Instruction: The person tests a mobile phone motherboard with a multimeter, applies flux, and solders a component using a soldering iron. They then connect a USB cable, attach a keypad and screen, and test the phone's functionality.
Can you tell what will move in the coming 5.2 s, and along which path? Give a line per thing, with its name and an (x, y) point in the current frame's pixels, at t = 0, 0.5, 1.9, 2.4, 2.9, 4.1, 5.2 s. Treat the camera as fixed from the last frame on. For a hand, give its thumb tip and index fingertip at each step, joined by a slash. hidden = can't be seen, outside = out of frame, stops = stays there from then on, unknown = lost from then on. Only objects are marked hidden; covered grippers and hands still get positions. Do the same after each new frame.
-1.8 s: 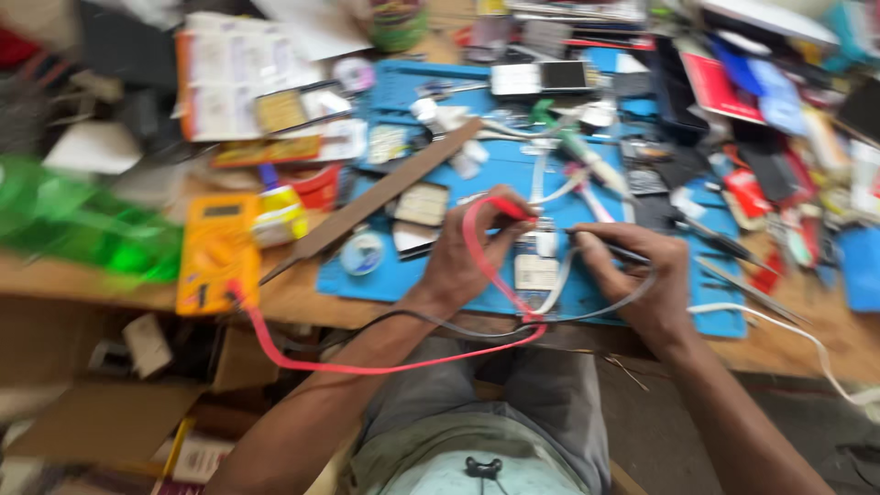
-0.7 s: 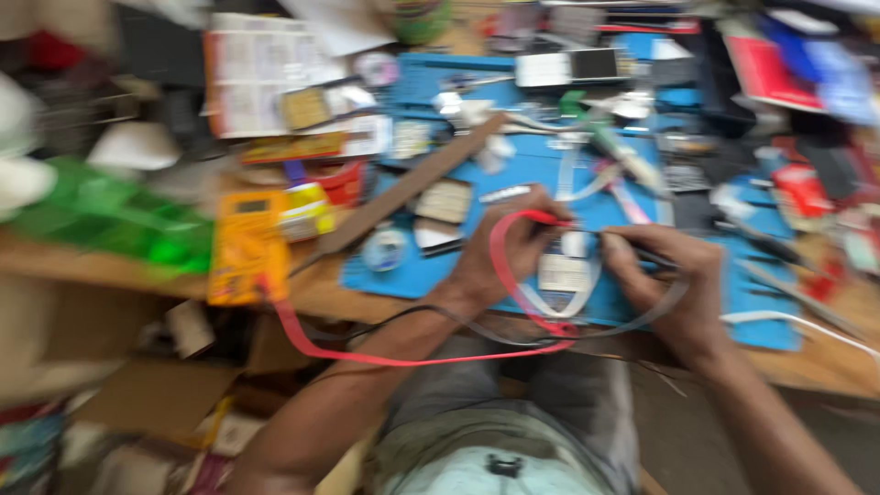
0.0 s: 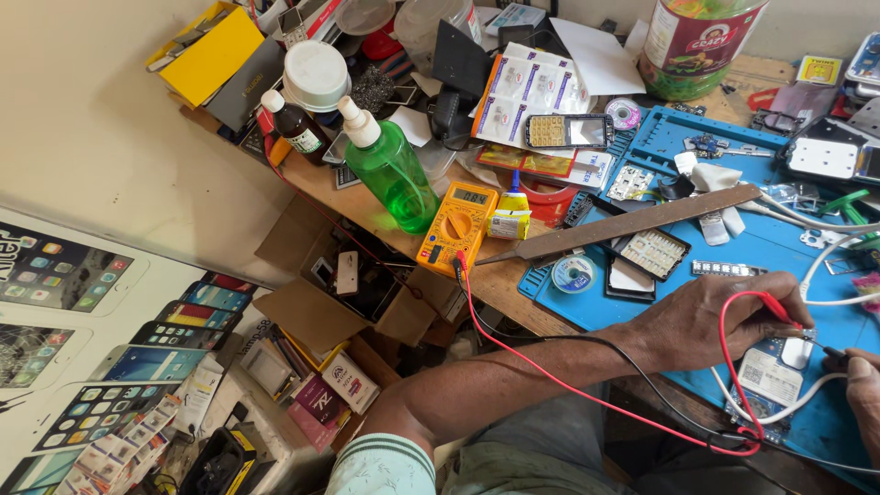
red multimeter probe: (777, 308) (777, 309) (759, 305) (776, 306) (777, 306) (737, 315) (517, 426)
black multimeter probe: (839, 355) (839, 356) outside (840, 354) (841, 354) (857, 385) hidden
left hand: (795, 343)/(791, 329) (799, 344)/(791, 328) (787, 332)/(784, 318) (799, 341)/(793, 327) (799, 343)/(792, 327) (773, 325)/(766, 310) (510, 432)/(524, 428)
right hand: (844, 329)/(828, 325) (846, 342)/(833, 334) (845, 364)/(847, 352) (847, 321)/(825, 322) (845, 333)/(830, 329) (813, 363)/(822, 335) (869, 335)/(835, 290)

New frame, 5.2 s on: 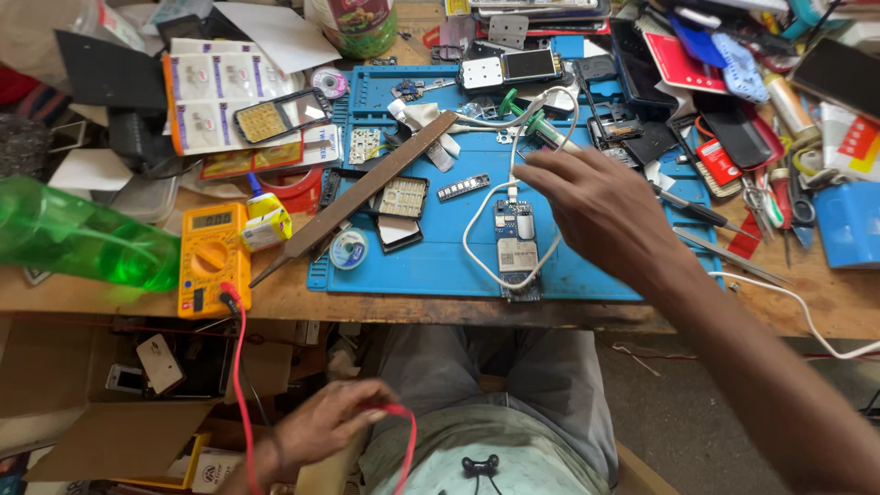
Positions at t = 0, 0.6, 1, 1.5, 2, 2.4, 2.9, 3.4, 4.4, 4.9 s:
blue phone motherboard: (517, 252) (517, 252) (565, 258) (531, 244) (498, 235) (256, 164) (486, 213) (486, 249) (496, 270) (499, 274)
white USB cable: (516, 158) (569, 138) (875, 253) (567, 338) (524, 360) (555, 382) hidden hidden hidden hidden
flux paste syringe with green plunger: (547, 133) (547, 133) (547, 133) (547, 133) (547, 133) (547, 133) (547, 133) (547, 133) (655, 241) (619, 264)
left hand: (380, 418)/(392, 405) (475, 259)/(455, 205) (563, 259)/(558, 241) (517, 227)/(539, 212) (407, 223)/(503, 179) (141, 179)/(257, 94) (476, 229)/(466, 185) (485, 276)/(470, 228) (498, 301)/(498, 264) (500, 310)/(501, 267)
right hand: (553, 194)/(522, 171) (610, 162)/(607, 150) outside (603, 277)/(593, 247) (552, 304)/(534, 305) (569, 390)/(567, 387) outside (687, 285)/(696, 261) (622, 247)/(765, 246) (583, 259)/(675, 261)

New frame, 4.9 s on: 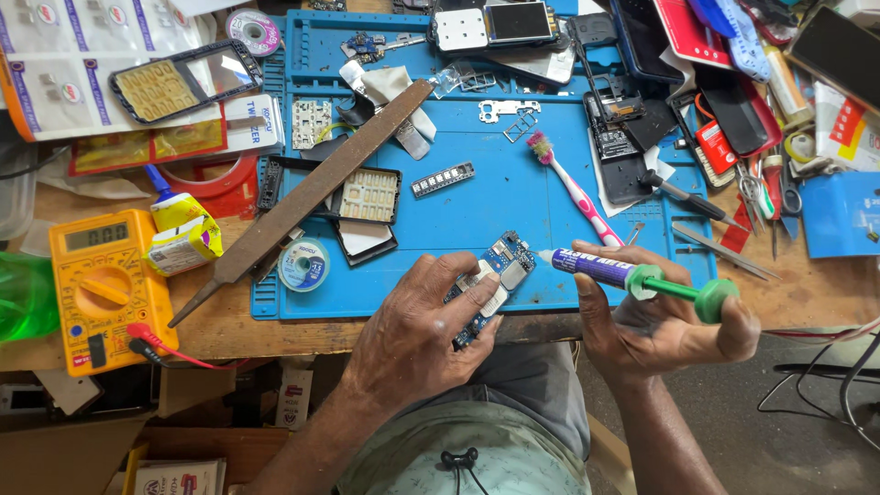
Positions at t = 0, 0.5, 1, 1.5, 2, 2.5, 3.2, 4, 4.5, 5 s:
blue phone motherboard: (490, 285) (489, 285) (489, 286) (490, 286) (490, 286) (484, 276) (401, 236) (463, 268) (496, 281) (498, 285)
flux paste syringe with green plunger: (633, 278) (622, 279) (617, 278) (615, 281) (615, 282) (620, 145) (596, 178) stops
left hand: (494, 328)/(494, 278) (493, 332)/(492, 280) (492, 334)/(491, 281) (493, 332)/(492, 282) (493, 330)/(492, 280) (484, 308)/(482, 257) (403, 291)/(395, 241) (435, 301)/(459, 269) (470, 308)/(496, 284) (466, 315)/(508, 272)
right hand: (585, 266)/(716, 290) (578, 267)/(690, 292) (577, 268)/(671, 291) (574, 269)/(661, 297) (579, 273)/(657, 304) (616, 185)/(645, 102) outside outside unknown

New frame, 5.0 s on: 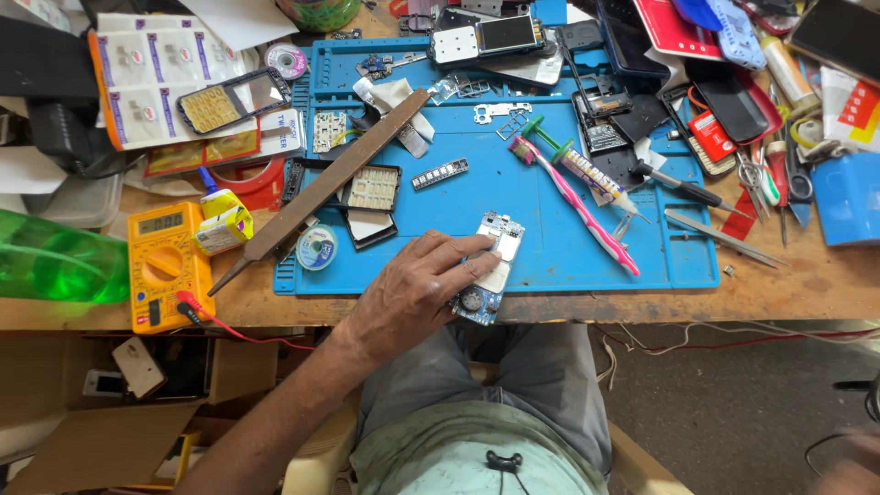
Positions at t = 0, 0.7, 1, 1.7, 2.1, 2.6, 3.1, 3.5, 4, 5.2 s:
slim yellow soldering iron: hidden (647, 280) (637, 270) (621, 283) (621, 283) (620, 283) (619, 283) (617, 289) (622, 282) (622, 281)

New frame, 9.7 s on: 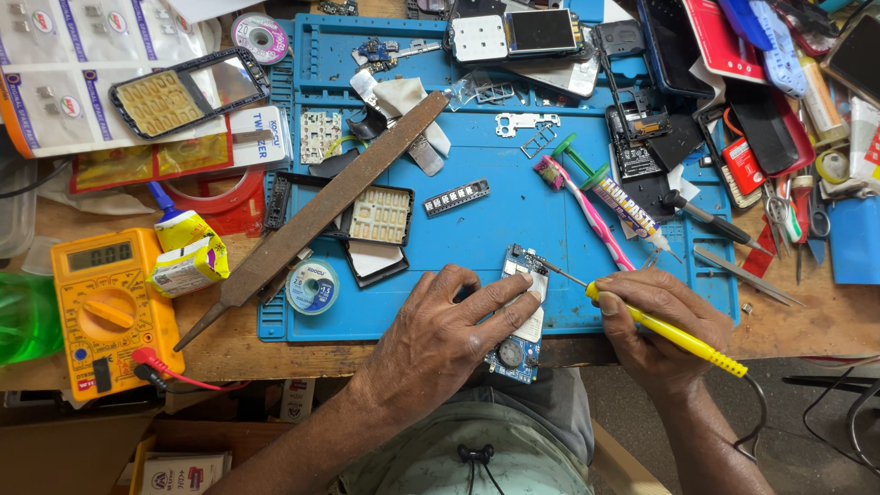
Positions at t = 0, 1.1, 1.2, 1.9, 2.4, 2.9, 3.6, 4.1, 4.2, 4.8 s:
blue phone motherboard: (518, 315) (508, 312) (494, 311) (431, 285) (400, 269) (400, 267) (508, 307) (520, 313) stops
slim yellow soldering iron: (653, 325) outside outside outside outside outside (837, 392) (684, 316) (674, 316) (657, 315)
left hand: (496, 333)/(538, 294) (459, 340)/(517, 296) (448, 334)/(514, 293) (410, 296)/(446, 272) (385, 283)/(420, 261) (384, 283)/(419, 259) (465, 319)/(513, 295) (502, 327)/(540, 294) (501, 329)/(541, 294) (504, 335)/(541, 295)
right hand: (607, 291)/(610, 284) outside outside outside outside outside/(878, 389) (814, 373)/(797, 353) (631, 288)/(632, 276) (623, 289)/(623, 277) (607, 290)/(608, 277)

